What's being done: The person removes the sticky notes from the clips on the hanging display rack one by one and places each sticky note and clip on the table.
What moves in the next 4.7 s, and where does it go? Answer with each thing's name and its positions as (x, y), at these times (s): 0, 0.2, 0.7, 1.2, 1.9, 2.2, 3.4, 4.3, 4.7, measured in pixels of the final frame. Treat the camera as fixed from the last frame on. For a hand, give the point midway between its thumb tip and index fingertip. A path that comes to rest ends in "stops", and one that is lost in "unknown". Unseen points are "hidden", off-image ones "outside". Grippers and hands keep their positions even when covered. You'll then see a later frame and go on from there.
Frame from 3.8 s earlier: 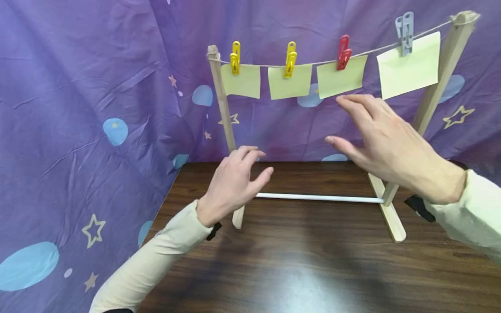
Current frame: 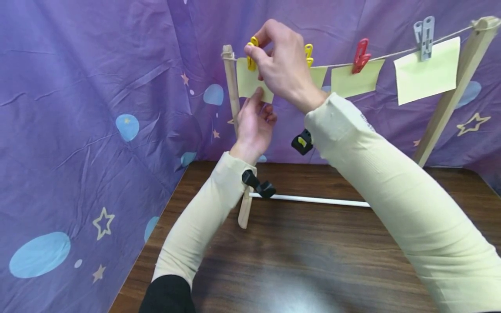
yellow sticky note: (254, 81) (254, 80) (257, 81) (258, 81) (265, 87) (269, 91) (265, 119) (269, 136) (275, 148)
yellow plastic clothespin: (252, 54) (253, 52) (255, 47) (257, 43) (267, 33) (283, 42) (345, 74) (369, 104) (378, 118)
left hand: (267, 95) (267, 94) (270, 93) (271, 94) (274, 101) (276, 104) (267, 132) (270, 147) (276, 155)
right hand: (257, 50) (258, 48) (261, 41) (263, 37) (273, 26) (290, 38) (355, 70) (382, 102) (389, 116)

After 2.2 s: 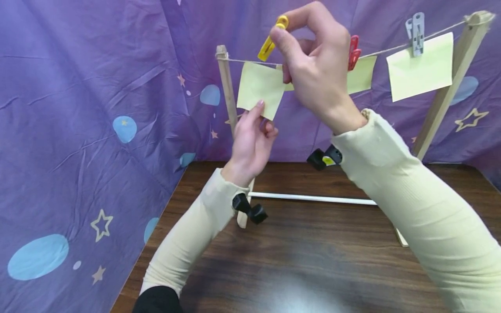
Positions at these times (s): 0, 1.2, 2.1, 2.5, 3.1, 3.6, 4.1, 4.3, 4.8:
yellow sticky note: (261, 90) (258, 118) (262, 135) (268, 147) (268, 160) (272, 175) (270, 179) (273, 179) (276, 179)
yellow plastic clothespin: (272, 39) (333, 69) (360, 99) (369, 114) (380, 132) (376, 146) (371, 156) (367, 161) (358, 167)
left hand: (270, 104) (261, 132) (265, 147) (270, 154) (271, 164) (277, 176) (278, 181) stops
right hand: (280, 35) (345, 66) (373, 98) (381, 112) (392, 130) (389, 145) (382, 157) (378, 160) (368, 169)

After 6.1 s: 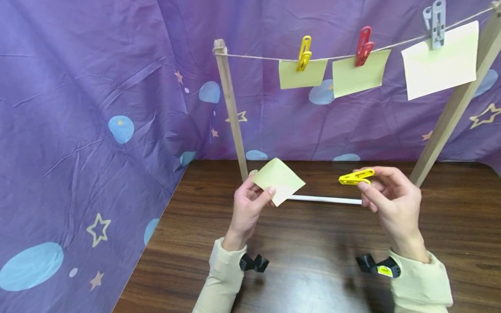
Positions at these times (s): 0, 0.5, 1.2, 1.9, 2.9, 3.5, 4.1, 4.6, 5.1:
yellow sticky note: (279, 181) (279, 183) (280, 206) (279, 228) stops
yellow plastic clothespin: (357, 177) (363, 176) (384, 174) (400, 173) (391, 177) (373, 186) (360, 205) (358, 214) (357, 217)
left hand: (279, 183) (278, 183) (280, 199) (279, 218) (275, 222) stops
right hand: (367, 178) (375, 178) (395, 174) (412, 174) (398, 177) (378, 187) (361, 203) (359, 211) (357, 217)

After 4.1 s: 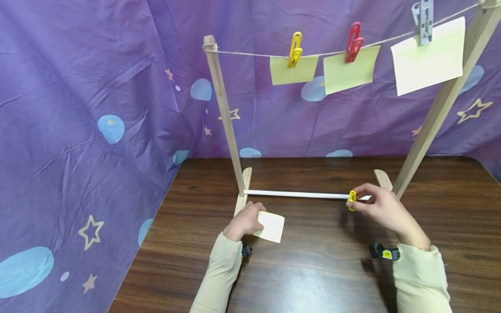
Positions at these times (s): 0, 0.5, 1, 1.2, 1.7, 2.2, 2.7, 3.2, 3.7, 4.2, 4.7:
yellow plastic clothespin: (352, 201) (350, 209) (350, 213) (350, 213) (350, 216) (351, 220) (352, 221) (351, 219) (350, 219) (357, 225) (357, 225)
left hand: (269, 218) (268, 218) (268, 219) (268, 219) (268, 219) (268, 219) (268, 219) (268, 219) (268, 218) (268, 217) (272, 206)
right hand: (353, 199) (352, 207) (350, 212) (350, 213) (350, 217) (352, 222) (353, 223) (352, 220) (351, 219) (353, 211) (357, 202)

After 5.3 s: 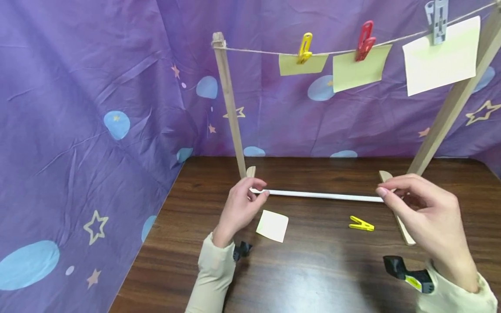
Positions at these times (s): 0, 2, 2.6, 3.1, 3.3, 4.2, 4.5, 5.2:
yellow sticky note: (302, 65) (302, 65) (302, 65) (302, 65) (297, 69) (301, 80) stops
left hand: (273, 189) (273, 96) (285, 78) (293, 74) (295, 76) (304, 85) stops
right hand: (384, 189) (330, 52) (313, 47) (309, 50) (309, 51) (308, 54) (309, 53) (312, 46)

